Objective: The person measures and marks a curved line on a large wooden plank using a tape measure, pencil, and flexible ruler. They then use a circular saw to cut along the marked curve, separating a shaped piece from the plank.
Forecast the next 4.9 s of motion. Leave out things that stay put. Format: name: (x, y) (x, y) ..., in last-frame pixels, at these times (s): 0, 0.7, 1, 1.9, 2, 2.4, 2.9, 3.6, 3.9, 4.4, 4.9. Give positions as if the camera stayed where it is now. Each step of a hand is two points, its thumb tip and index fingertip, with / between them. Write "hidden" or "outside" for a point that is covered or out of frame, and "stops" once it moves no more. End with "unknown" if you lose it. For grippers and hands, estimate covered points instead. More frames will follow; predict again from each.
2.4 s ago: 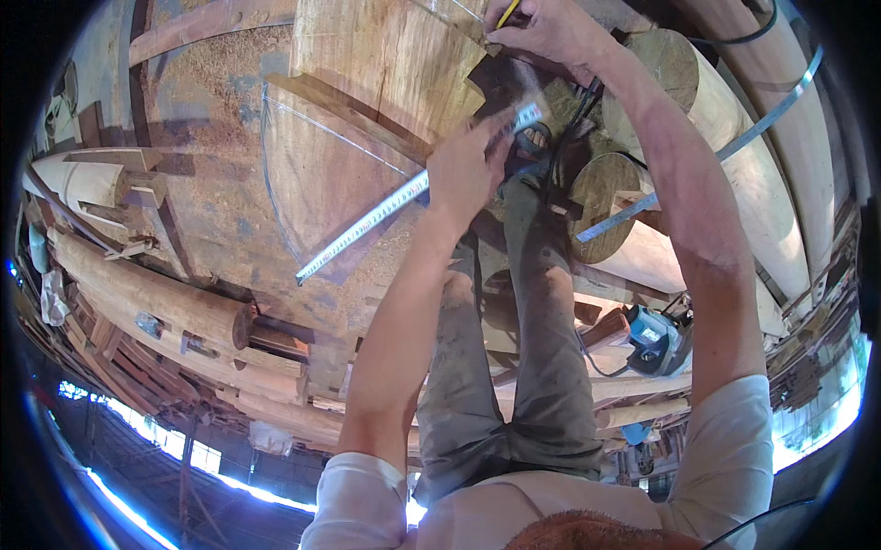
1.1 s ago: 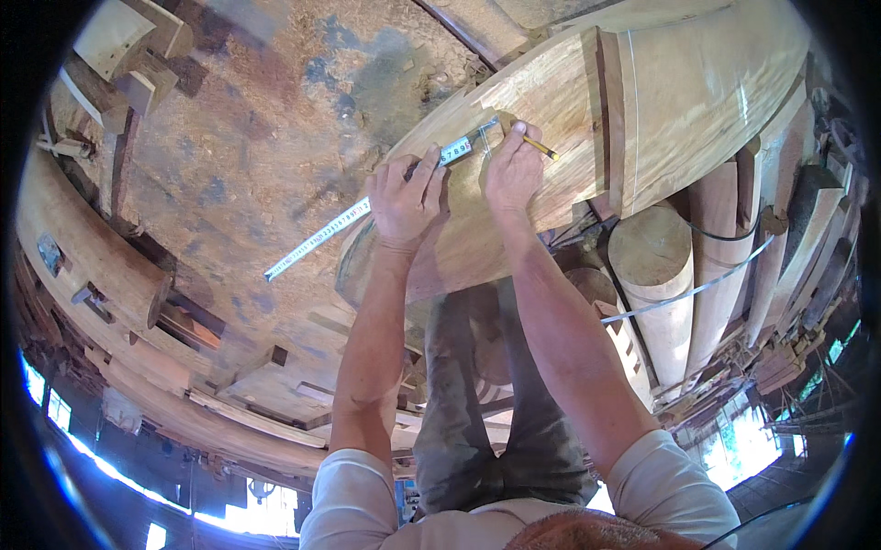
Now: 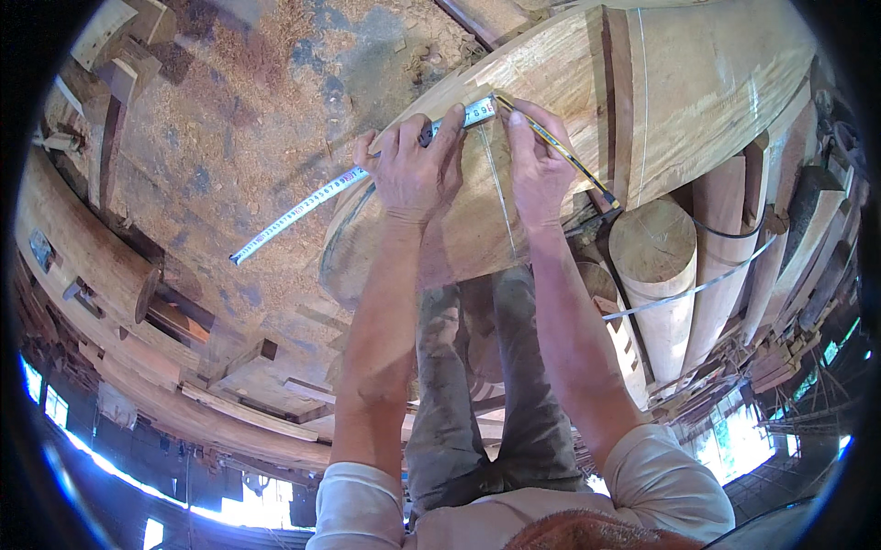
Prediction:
white measuring tape strip: (358, 173) (364, 175) (363, 173) (357, 202) (370, 249) (425, 314) (435, 312) (433, 311) (440, 338) (459, 341) (457, 327)
yellow and black pencil: (556, 147) (553, 154) (553, 147) (549, 325) (547, 343) (567, 297) (571, 272) (559, 268) (543, 305) (463, 329) (526, 313)
left hand: (454, 138)/(460, 112) (456, 136)/(463, 111) (452, 135)/(461, 110) (440, 135)/(448, 112) (446, 175)/(452, 154) (482, 273)/(487, 263) (491, 261)/(499, 252) (482, 259)/(496, 250) (462, 250)/(462, 237) (465, 256)/(473, 241) (480, 251)/(492, 242)
right hand: (520, 117)/(520, 100) (509, 123)/(509, 105) (509, 121)/(509, 106) (520, 307)/(523, 301) (523, 325)/(526, 318) (539, 287)/(538, 277) (539, 259)/(539, 249) (527, 252)/(527, 245) (517, 291)/(515, 284) (442, 327)/(444, 323) (504, 300)/(506, 293)

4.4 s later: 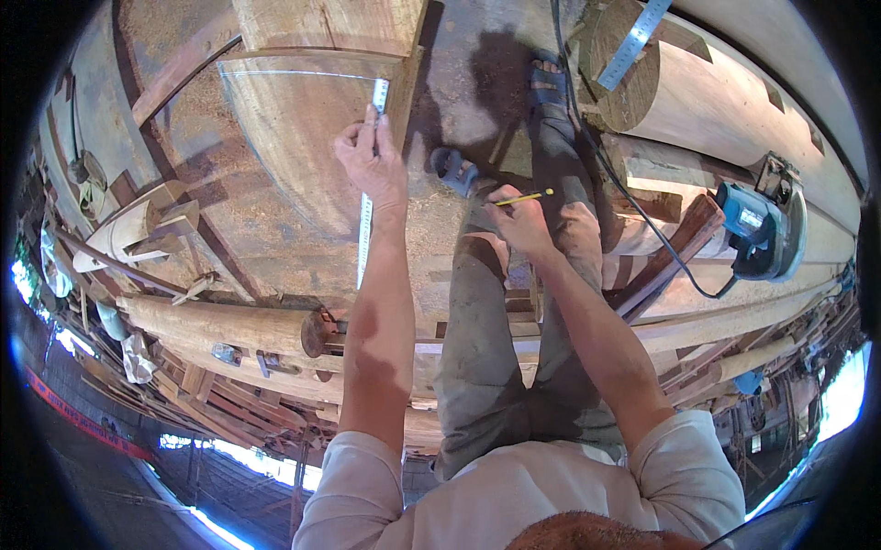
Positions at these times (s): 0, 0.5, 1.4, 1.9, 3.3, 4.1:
white measuring tape strip: (368, 201) (363, 187) (360, 186) (359, 185) (775, 77) (774, 114)
yellow and black pencil: (522, 198) (523, 119) (460, 65) (461, 65) hidden (743, 106)
left hand: (386, 122)/(372, 106) (401, 106)/(387, 89) (396, 123)/(392, 89) (403, 110)/(394, 92) (634, 160)/(633, 130) (375, 41)/(363, 5)
right hand: (489, 208)/(490, 203) (475, 125)/(475, 117) (408, 68)/(404, 59) (407, 70)/(404, 63) (734, 151)/(746, 148) (673, 96)/(659, 68)

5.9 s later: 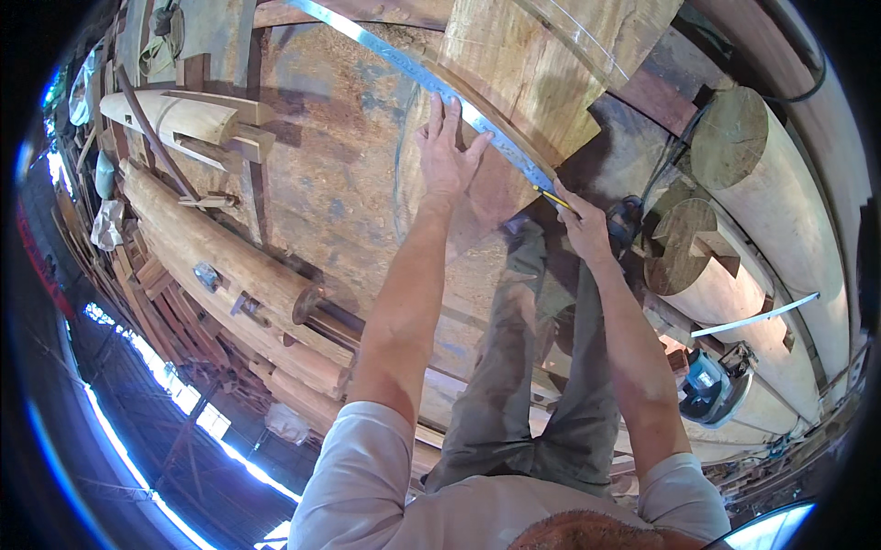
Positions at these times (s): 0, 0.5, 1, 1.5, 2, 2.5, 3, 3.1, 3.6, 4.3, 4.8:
yellow and black pencil: (556, 199) (561, 198) (566, 198) (566, 198) (563, 198) (559, 194) (596, 133) (542, 112) (468, 73) (532, 145) (584, 208)
long flexible steel ruler: (456, 103) (460, 105) (466, 106) (467, 106) (468, 106) (487, 122) (489, 129) (473, 111) (457, 88) (475, 110) (492, 127)
left hand: (491, 138)/(455, 99) (494, 137)/(454, 96) (497, 139)/(456, 96) (499, 141)/(456, 96) (498, 142)/(454, 97) (511, 157)/(451, 94) (511, 155)/(453, 94) (512, 154)/(458, 94) (510, 154)/(474, 99) (492, 155)/(466, 101) (520, 159)/(461, 97)
right hand: (563, 212)/(557, 180) (564, 210)/(558, 178) (566, 208)/(560, 178) (564, 207)/(560, 178) (564, 207)/(560, 178) (563, 206)/(558, 176) (561, 129)/(560, 122) (514, 101)/(513, 91) (441, 72)/(436, 66) (504, 124)/(498, 118) (559, 188)/(552, 179)

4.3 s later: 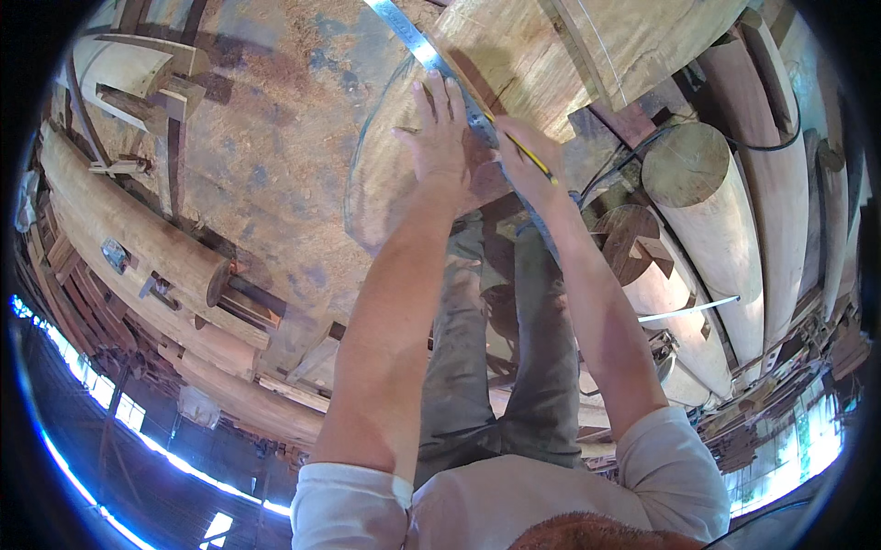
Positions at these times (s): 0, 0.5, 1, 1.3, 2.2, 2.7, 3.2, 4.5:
yellow and black pencil: (523, 150) (555, 215) (571, 254) (579, 276) (606, 154) (606, 141) stops
long flexible steel ruler: (461, 98) (476, 119) (453, 113) (477, 114) (535, 13) (519, 18) (530, 22) (536, 15)
left hand: (462, 146)/(449, 84) (493, 154)/(446, 80) (478, 130)/(424, 80) (463, 81)/(451, 60) (554, 25)/(547, 17) (533, 28)/(526, 22) (546, 26)/(538, 22) (555, 24)/(546, 17)
right hand: (498, 122)/(492, 115) (534, 192)/(528, 182) (532, 245)/(534, 238) (578, 271)/(582, 265) (603, 160)/(605, 156) (605, 147)/(606, 141) (606, 144)/(604, 127) (606, 146)/(603, 123)

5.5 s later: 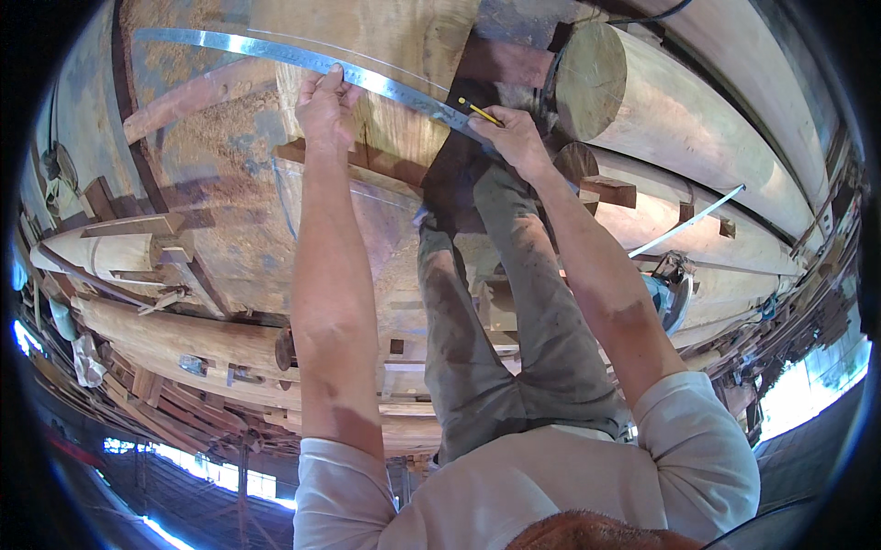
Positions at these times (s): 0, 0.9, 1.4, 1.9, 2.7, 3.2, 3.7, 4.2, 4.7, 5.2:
yellow and black pencil: (482, 113) (468, 113) (468, 116) (471, 120) (477, 110) (300, 11) (295, 25) (356, 36) (437, 61) (286, 24)
long flexible steel ruler: (352, 74) (348, 73) (354, 72) (337, 69) (342, 66) (333, 63) (336, 67) (349, 68) (341, 65) (341, 69)
left hand: (337, 68)/(329, 64) (341, 67)/(331, 64) (342, 68)/(334, 62) (346, 68)/(340, 66) stops
right hand: (472, 124)/(472, 123) (463, 123)/(453, 104) (466, 124)/(453, 105) (468, 123)/(457, 106) (474, 110)/(469, 96) (280, 25)/(282, 16) (279, 35)/(278, 34) (340, 43)/(343, 41) (419, 74)/(418, 67) (270, 38)/(265, 35)

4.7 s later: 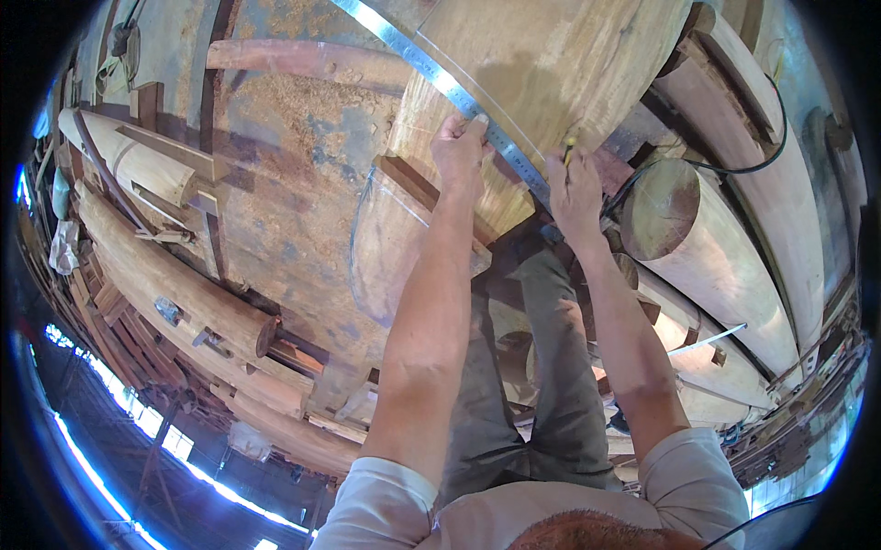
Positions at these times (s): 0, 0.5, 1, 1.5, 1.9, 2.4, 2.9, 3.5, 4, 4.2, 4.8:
yellow and black pencil: (567, 155) (459, 50) (549, 143) (573, 160) (564, 147) (501, 73) (566, 280) (665, 309) (697, 271) (750, 198) hidden
long flexible steel ruler: (475, 111) (474, 115) (495, 133) (509, 148) (494, 134) (489, 123) (478, 166) (659, 109) (702, 128) (702, 131) (705, 83)
left hand: (485, 118)/(479, 111) (485, 118)/(480, 112) (486, 117)/(479, 113) (486, 115)/(477, 108) (485, 118)/(477, 114) (483, 115)/(478, 110) (497, 186)/(491, 182) (674, 214)/(657, 165) (388, 142)/(368, 147) (393, 149)/(378, 153) (413, 159)/(395, 166)
right hand: (549, 159)/(548, 151) (440, 55)/(432, 46) (536, 143)/(529, 133) (553, 166)/(552, 159) (544, 145)/(540, 131) (485, 90)/(478, 83) (567, 292)/(579, 263) (667, 298)/(687, 274) (696, 273)/(702, 266) (739, 194)/(742, 185) (724, 130)/(736, 110)

